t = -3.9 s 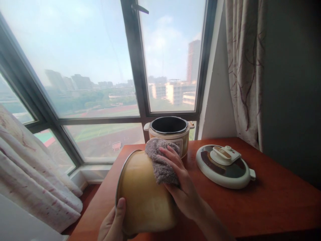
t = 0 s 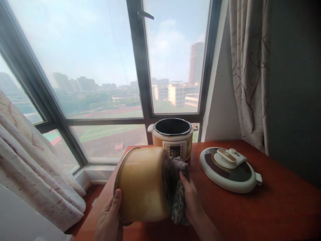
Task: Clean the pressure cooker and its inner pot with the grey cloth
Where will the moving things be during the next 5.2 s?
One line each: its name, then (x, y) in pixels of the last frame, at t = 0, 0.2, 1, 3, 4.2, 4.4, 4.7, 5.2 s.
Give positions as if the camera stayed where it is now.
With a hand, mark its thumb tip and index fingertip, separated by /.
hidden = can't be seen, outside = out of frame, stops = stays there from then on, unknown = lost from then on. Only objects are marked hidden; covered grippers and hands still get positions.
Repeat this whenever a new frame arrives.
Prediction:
golden inner pot with black interior: (144, 185) (148, 186) (147, 179) (163, 199) (174, 110) (175, 110) (174, 118) (174, 119)
grey patterned cloth: (179, 191) (178, 188) (187, 194) (179, 199) stops
left hand: (125, 189)/(129, 180) (129, 194)/(133, 189) (133, 194)/(137, 199) (134, 228)/(141, 210) (151, 104)/(148, 102) (156, 106)/(152, 104) (157, 114)/(154, 113) (156, 117)/(156, 114)
right hand: (181, 172)/(176, 168) (179, 169)/(174, 165) (197, 171)/(184, 173) (186, 175)/(182, 166) (197, 104)/(196, 98) (195, 104)/(195, 101) (193, 114)/(192, 110) (192, 118)/(191, 111)

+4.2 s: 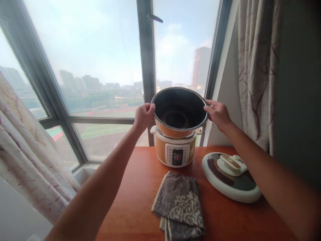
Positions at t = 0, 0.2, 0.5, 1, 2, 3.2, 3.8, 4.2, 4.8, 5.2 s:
golden inner pot with black interior: (179, 112) (179, 112) (178, 120) (178, 122) (178, 130) (177, 132) (177, 131) (178, 132) (178, 132) (165, 133)
white and brown cooker lid: (231, 175) (231, 175) (231, 175) (231, 175) (231, 175) (231, 175) (232, 176) (232, 177) (220, 163) (184, 122)
left hand: (156, 105)/(153, 103) (160, 107)/(157, 106) (161, 116)/(158, 115) (159, 119)/(159, 116) (161, 130)/(160, 129) (160, 129)/(160, 130) (159, 130)/(160, 131) (159, 130)/(161, 130) (158, 129)/(160, 130) (153, 132)/(154, 130)
right hand: (203, 107)/(202, 102) (200, 108)/(199, 104) (197, 117)/(196, 113) (195, 121)/(195, 114) (193, 130)/(192, 127) (197, 130)/(197, 126) (230, 157)/(231, 156) (222, 160)/(224, 158) unknown

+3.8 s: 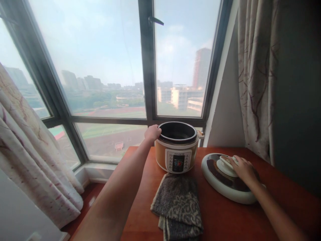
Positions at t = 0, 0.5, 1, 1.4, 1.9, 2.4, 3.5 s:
golden inner pot with black interior: (177, 132) (178, 132) (178, 132) (165, 133) hidden hidden hidden
white and brown cooker lid: (230, 176) (230, 177) (213, 156) (188, 127) (172, 128) (174, 129) (174, 130)
gold and white pressure cooker body: (176, 154) (176, 154) (176, 154) (176, 154) (169, 153) (172, 153) (173, 155)
left hand: (159, 130)/(160, 131) (159, 130)/(161, 131) (158, 129)/(160, 130) (153, 132)/(154, 130) stops
right hand: (229, 158)/(231, 157) (221, 161)/(224, 159) unknown

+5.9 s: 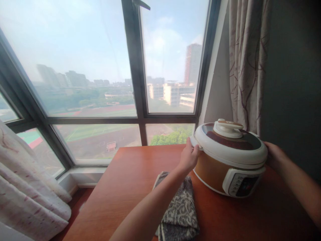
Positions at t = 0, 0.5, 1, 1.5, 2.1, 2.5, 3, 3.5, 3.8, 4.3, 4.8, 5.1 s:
grey patterned cloth: (180, 208) (180, 208) (175, 207) (174, 207) (175, 208) (176, 208) (177, 212) (176, 206) (175, 206) (174, 211) (176, 214) (175, 205)

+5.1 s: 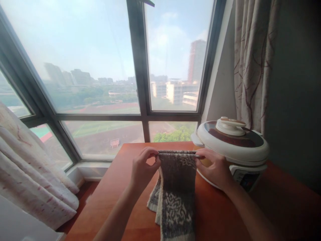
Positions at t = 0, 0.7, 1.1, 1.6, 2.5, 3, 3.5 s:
grey patterned cloth: (177, 194) (174, 146) (180, 152) (168, 181) (169, 195) stops
left hand: (156, 158)/(158, 156) (152, 115)/(154, 111) (152, 109)/(153, 104) (155, 137)/(155, 137) (149, 203)/(155, 204) (165, 187)/(167, 173) (163, 187)/(164, 174)
right hand: (198, 158)/(195, 159) (193, 114)/(198, 116) (197, 106)/(201, 105) (178, 137)/(176, 134) (189, 202)/(183, 201) (175, 189)/(172, 177) (179, 187)/(176, 175)

